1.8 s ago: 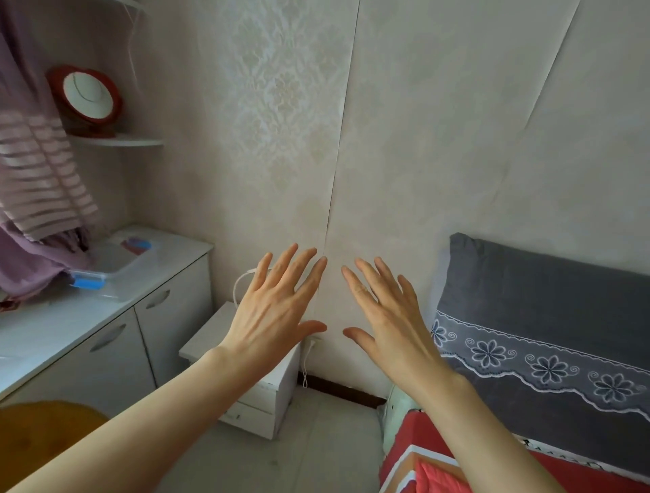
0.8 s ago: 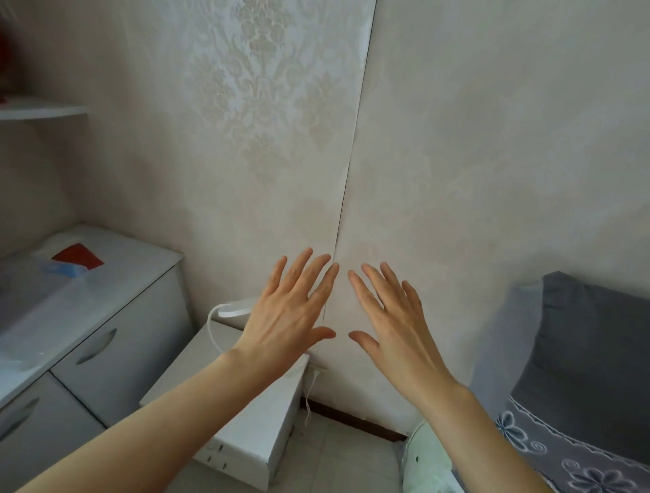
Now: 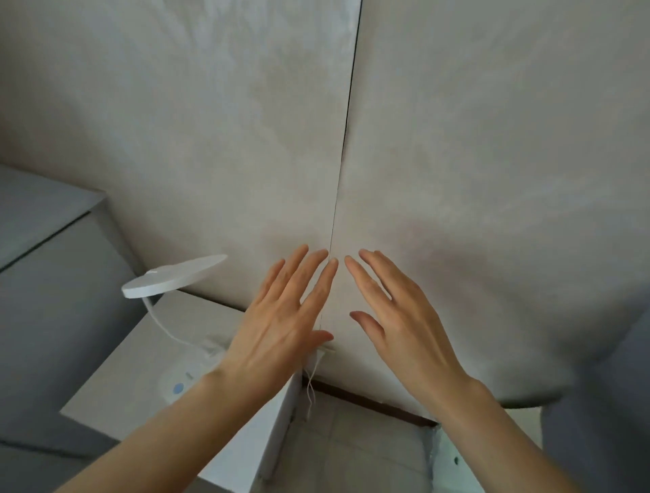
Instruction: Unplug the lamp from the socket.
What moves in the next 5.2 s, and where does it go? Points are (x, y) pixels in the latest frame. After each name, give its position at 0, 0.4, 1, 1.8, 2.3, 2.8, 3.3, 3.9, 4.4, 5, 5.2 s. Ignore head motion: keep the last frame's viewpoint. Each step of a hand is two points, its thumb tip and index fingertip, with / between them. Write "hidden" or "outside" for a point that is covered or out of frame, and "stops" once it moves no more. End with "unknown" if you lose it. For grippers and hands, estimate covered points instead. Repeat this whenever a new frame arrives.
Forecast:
left hand: (329, 337)/(330, 264) (313, 350)/(316, 302) (317, 376)/(316, 333) (306, 393)/(298, 371) (308, 381)/(316, 378) (311, 376)/(319, 382) (310, 377)/(319, 382) (311, 378)/(320, 377) (318, 394)/(327, 403) (313, 370)/(324, 361) (294, 351)/(297, 341)
right hand: (355, 318)/(353, 261) (333, 343)/(333, 307) (326, 358)/(322, 336) (321, 361)/(323, 370) (318, 353)/(315, 357) (317, 353)/(314, 359) (318, 354)/(315, 358) (317, 353)/(314, 357) (323, 359)/(317, 366) (323, 351)/(314, 355) (324, 347)/(314, 346)

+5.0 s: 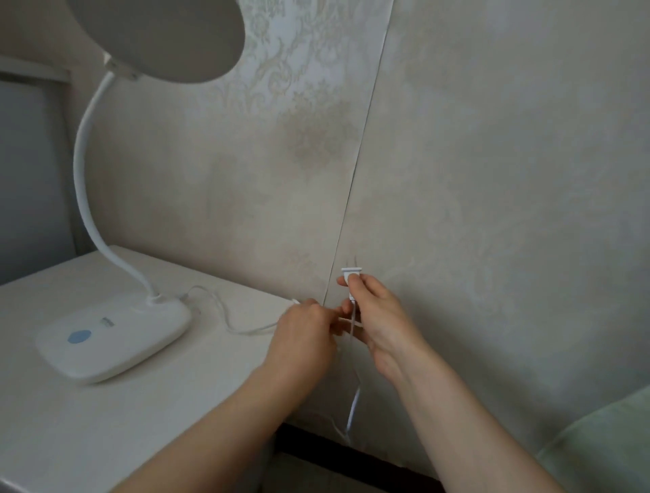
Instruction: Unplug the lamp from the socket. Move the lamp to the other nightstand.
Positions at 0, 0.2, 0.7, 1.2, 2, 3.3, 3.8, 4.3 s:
white gooseneck desk lamp: (86, 219) (86, 219) (86, 219) (86, 219) (72, 185) (75, 51) outside hidden
white power plug with cord: (351, 275) (348, 273) (334, 275) (250, 234) (139, 212) (132, 133) outside hidden
left hand: (327, 320)/(342, 314) (289, 315)/(293, 307) (295, 270)/(304, 274) (194, 217)/(211, 211) (92, 219)/(102, 206) (85, 109)/(99, 92) outside unknown
right hand: (348, 275)/(333, 281) (347, 275)/(332, 275) (322, 304)/(320, 286) (241, 248)/(243, 262) (116, 253)/(129, 235) (104, 166)/(109, 177) outside unknown

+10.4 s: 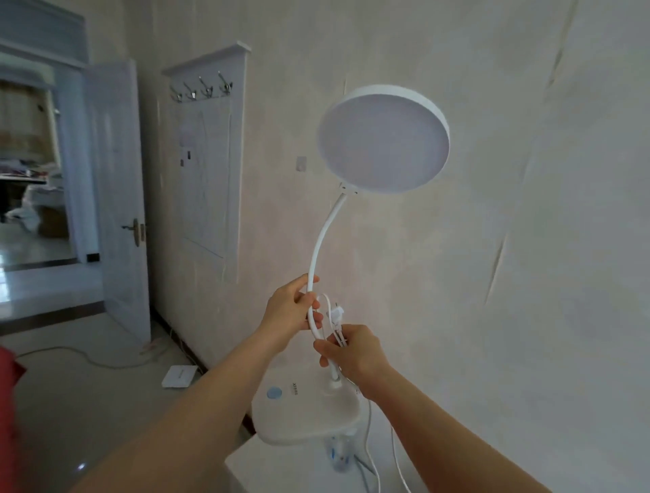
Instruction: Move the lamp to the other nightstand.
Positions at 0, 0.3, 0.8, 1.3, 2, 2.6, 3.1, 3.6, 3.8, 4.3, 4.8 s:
white gooseneck desk lamp: (314, 259) (287, 242) (223, 212) (201, 204) (260, 206) (286, 218) (295, 249) (305, 301) (310, 334) (315, 393) (317, 404)
white power plug with cord: (337, 315) (309, 285) (238, 245) (212, 231) (261, 225) (272, 236) (274, 267) (285, 320) (290, 352) (296, 415) (300, 426)
left hand: (309, 293)/(317, 278) (285, 270)/(290, 258) (223, 234)/(228, 225) (201, 222)/(206, 215) (256, 219)/(262, 214) (276, 229)/(284, 225) (283, 258)/(292, 255) (295, 308)/(302, 306) (301, 339)/(307, 338) (304, 397)/(311, 396) (305, 409)/(313, 407)
right hand: (319, 343)/(322, 353) (294, 308)/(298, 314) (225, 260)/(227, 265) (201, 242)/(202, 247) (251, 234)/(252, 238) (262, 243)/(262, 247) (263, 273)/(263, 278) (273, 323)/(271, 328) (280, 355)/(278, 359) (285, 416)/(285, 422) (289, 428)/(290, 433)

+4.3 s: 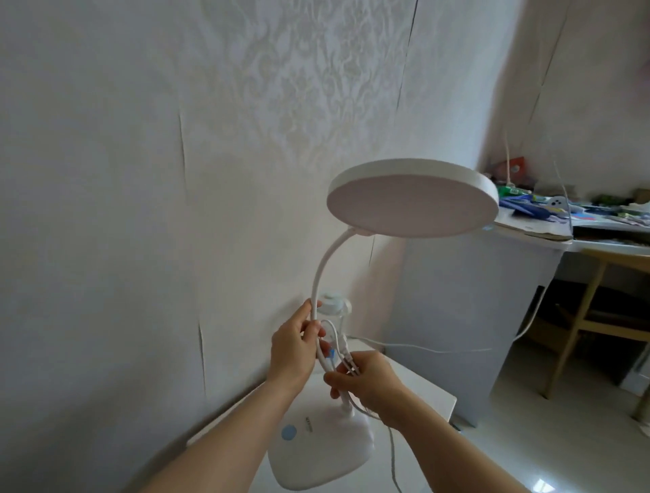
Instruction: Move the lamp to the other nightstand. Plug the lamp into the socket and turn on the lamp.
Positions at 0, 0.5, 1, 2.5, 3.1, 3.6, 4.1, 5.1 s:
white gooseneck desk lamp: (316, 295) (302, 320) (300, 322) stops
white power plug with cord: (342, 346) (327, 366) (326, 366) (370, 430) (243, 468) outside outside outside
left hand: (313, 318)/(321, 302) (302, 346)/(306, 328) (303, 346)/(306, 330) (338, 418)/(353, 406) outside outside outside outside
right hand: (329, 377)/(334, 385) (316, 399)/(319, 404) (315, 396)/(318, 399) (375, 448)/(375, 461) outside outside outside outside

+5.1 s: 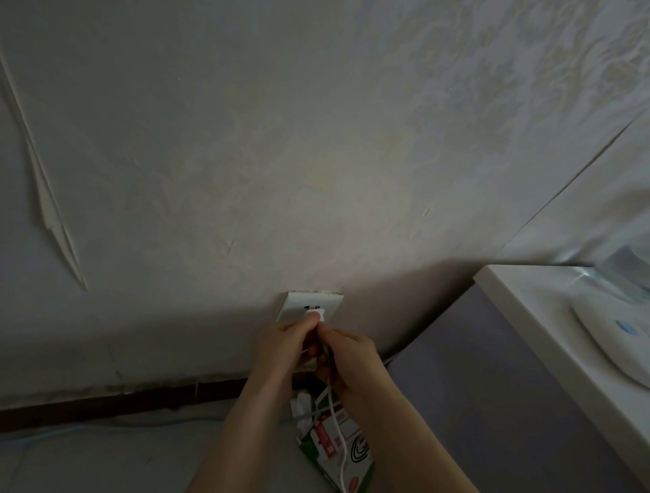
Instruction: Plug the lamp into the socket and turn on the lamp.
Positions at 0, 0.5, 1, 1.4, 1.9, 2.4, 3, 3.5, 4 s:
white gooseneck desk lamp: (620, 335) (620, 335) (620, 335) (620, 335) (620, 335) outside outside outside outside
left hand: (321, 314)/(324, 329) (316, 306)/(324, 325) (316, 308)/(322, 323) (314, 312)/(303, 324) outside/(649, 265) outside/(620, 277) outside/(637, 323) outside/(628, 293) (588, 341)/(578, 333)
right hand: (317, 326)/(303, 343) (313, 318)/(304, 334) (314, 313)/(304, 331) (354, 317)/(356, 300) outside outside outside outside/(646, 388) (568, 369)/(589, 380)

